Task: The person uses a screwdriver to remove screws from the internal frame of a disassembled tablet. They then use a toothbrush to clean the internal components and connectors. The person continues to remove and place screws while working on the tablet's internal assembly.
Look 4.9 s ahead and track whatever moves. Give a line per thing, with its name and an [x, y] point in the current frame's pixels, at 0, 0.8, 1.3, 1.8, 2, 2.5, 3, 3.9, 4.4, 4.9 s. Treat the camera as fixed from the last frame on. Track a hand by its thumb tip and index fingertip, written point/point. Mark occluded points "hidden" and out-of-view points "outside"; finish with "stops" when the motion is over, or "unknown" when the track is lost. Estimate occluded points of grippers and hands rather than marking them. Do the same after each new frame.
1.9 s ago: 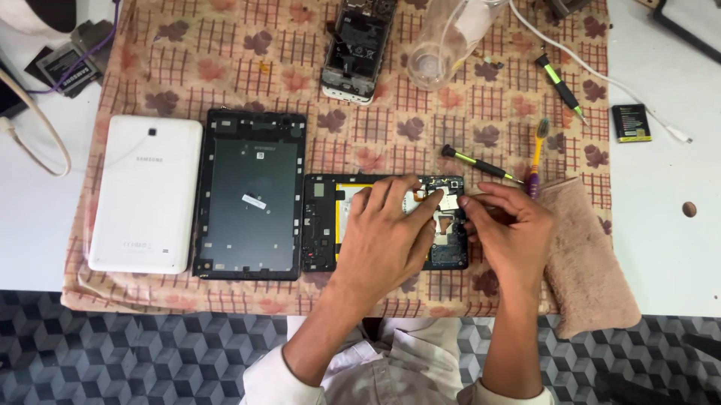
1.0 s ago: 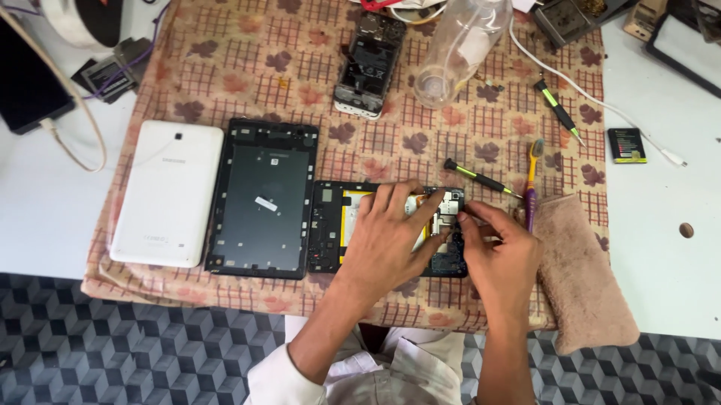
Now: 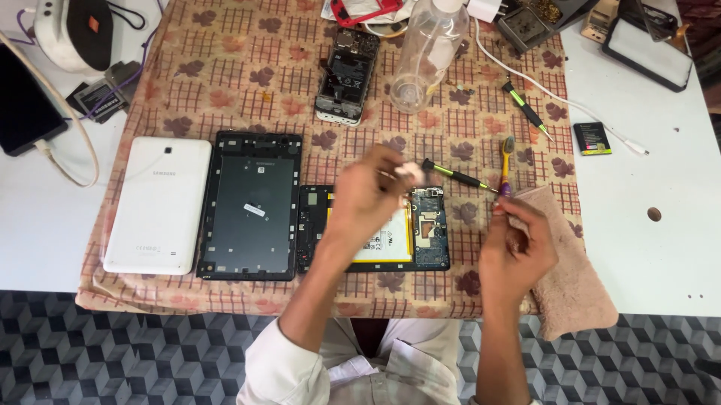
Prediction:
black and green screwdriver: [461, 178] [428, 184] [312, 206] [319, 202] [318, 202] [410, 205] [505, 243] [495, 252] [496, 261] [500, 260]
small metal shield plate: [410, 174] [361, 152] stops
left hand: [408, 183]/[402, 163] [369, 245]/[359, 216] [381, 269]/[378, 228] [383, 272]/[379, 232] [385, 272]/[378, 233] [380, 257]/[365, 226] [395, 250]/[387, 212] [443, 252]/[438, 208] [442, 256]/[436, 209] [438, 256]/[434, 207]
right hand: [500, 212]/[506, 201] [386, 190]/[397, 167] [286, 215]/[283, 203] [291, 214]/[288, 206] [294, 214]/[289, 207] [383, 212]/[383, 200] [481, 239]/[485, 229] [478, 249]/[475, 233] [476, 258]/[473, 244] [481, 257]/[479, 242]

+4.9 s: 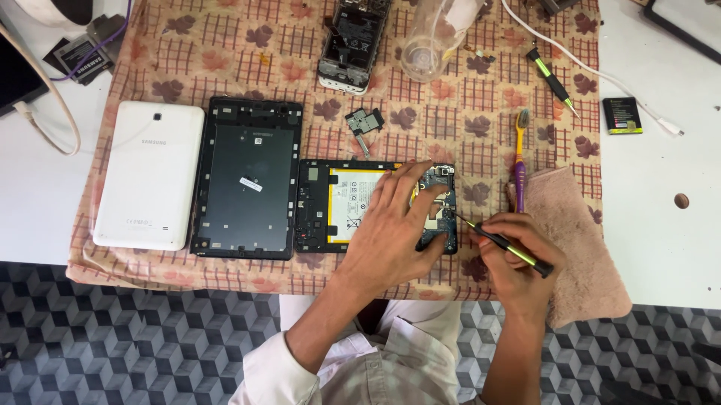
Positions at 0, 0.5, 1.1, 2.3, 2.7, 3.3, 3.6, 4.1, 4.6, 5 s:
black and green screwdriver: [507, 245] [505, 245] [507, 245] [519, 221] [515, 220] [480, 194] [486, 190] [483, 192] [488, 199] [493, 191]
left hand: [442, 239]/[441, 187] [440, 237]/[441, 188] [431, 240]/[442, 213] [431, 232]/[437, 191] stops
right hand: [488, 242]/[486, 226] [485, 242]/[484, 227] [488, 242]/[485, 227] [493, 221]/[552, 214] [486, 218]/[544, 205] [468, 213]/[506, 175] [466, 201]/[514, 168] [456, 207]/[512, 180] [466, 209]/[522, 187] [472, 207]/[532, 177]

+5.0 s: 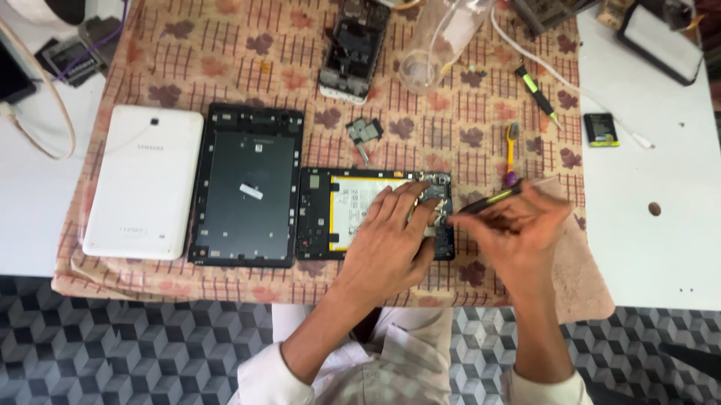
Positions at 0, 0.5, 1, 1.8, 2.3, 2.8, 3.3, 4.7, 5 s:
black and green screwdriver: [488, 201] [478, 205] [474, 210] [480, 208] [483, 227] [483, 217] [487, 208] [476, 212] [472, 212]
right hand: [467, 217]/[525, 188] [462, 223]/[512, 192] [460, 223]/[506, 201] [470, 225]/[511, 202] [461, 232]/[512, 227] [476, 227]/[487, 200] [469, 221]/[515, 205] [472, 224]/[510, 205] [462, 222]/[502, 206]

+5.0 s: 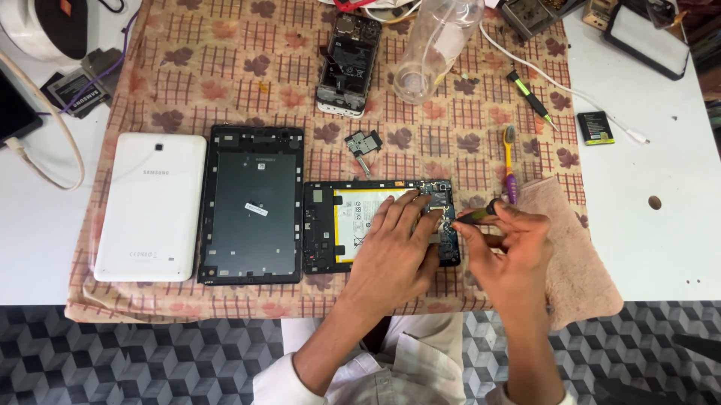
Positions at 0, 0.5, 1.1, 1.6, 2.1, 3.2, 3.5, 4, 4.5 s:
black and green screwdriver: [474, 215] [559, 228] [541, 228] [543, 229] [540, 232] [272, 226] [274, 224] [273, 222] [421, 167]
left hand: [430, 253]/[435, 209] [434, 251]/[443, 217] [438, 249]/[446, 223] [439, 248]/[443, 223] [436, 249]/[440, 228] [389, 275]/[382, 229] [390, 273]/[386, 231] [390, 275]/[381, 236] [388, 262]/[379, 227]
right hand: [465, 224]/[503, 207] [551, 225]/[606, 221] [536, 231]/[559, 210] [539, 234]/[561, 215] [540, 242]/[561, 219] [273, 235]/[270, 220] [272, 231]/[267, 216] [273, 228]/[269, 214] [418, 159]/[426, 156]

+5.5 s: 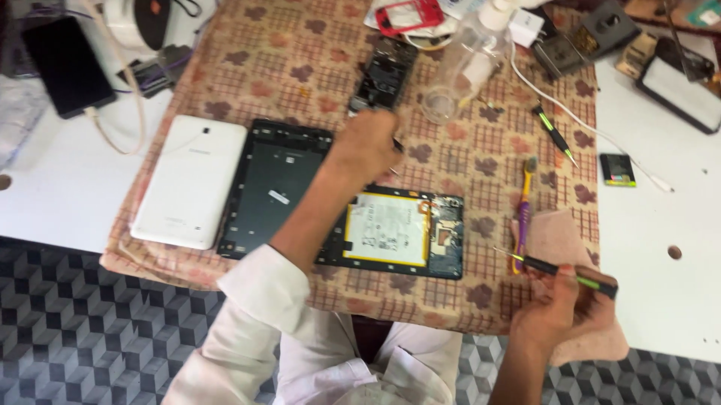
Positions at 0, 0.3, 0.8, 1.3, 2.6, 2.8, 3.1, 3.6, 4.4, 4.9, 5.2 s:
black and green screwdriver: [558, 271] [569, 276] [565, 290] [522, 239] [495, 233] stops
small metal shield plate: [395, 149] [388, 144] [382, 146] [492, 233] [450, 208] stops
left hand: [395, 155]/[388, 142] [393, 152]/[390, 136] [386, 146]/[391, 119] [499, 252]/[541, 207] [434, 223]/[428, 212] stops
right hand: [565, 265]/[577, 271] [584, 274]/[579, 273] [575, 273]/[564, 279] [512, 224]/[502, 225] [464, 222]/[474, 208] [463, 223]/[472, 209] [462, 222]/[475, 207] [478, 228]/[484, 210] [480, 230]/[481, 212] [477, 233]/[478, 212] [482, 234]/[482, 215]

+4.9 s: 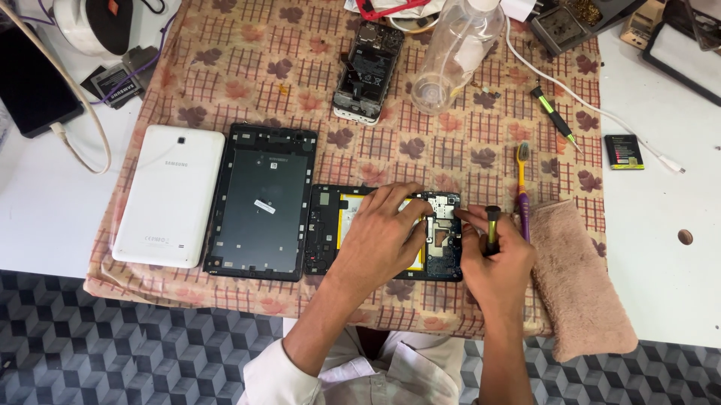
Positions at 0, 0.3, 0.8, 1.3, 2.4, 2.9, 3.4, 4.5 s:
black and green screwdriver: [492, 231] [497, 229] [491, 228] [471, 236] [466, 251] [506, 256] [489, 265] [486, 274]
right hand: [474, 231]/[475, 208] [481, 232]/[480, 210] [470, 229]/[477, 204] [464, 233]/[460, 212] [467, 241]/[458, 231] [518, 248]/[483, 236] [480, 238]/[471, 248] [473, 242]/[466, 249]

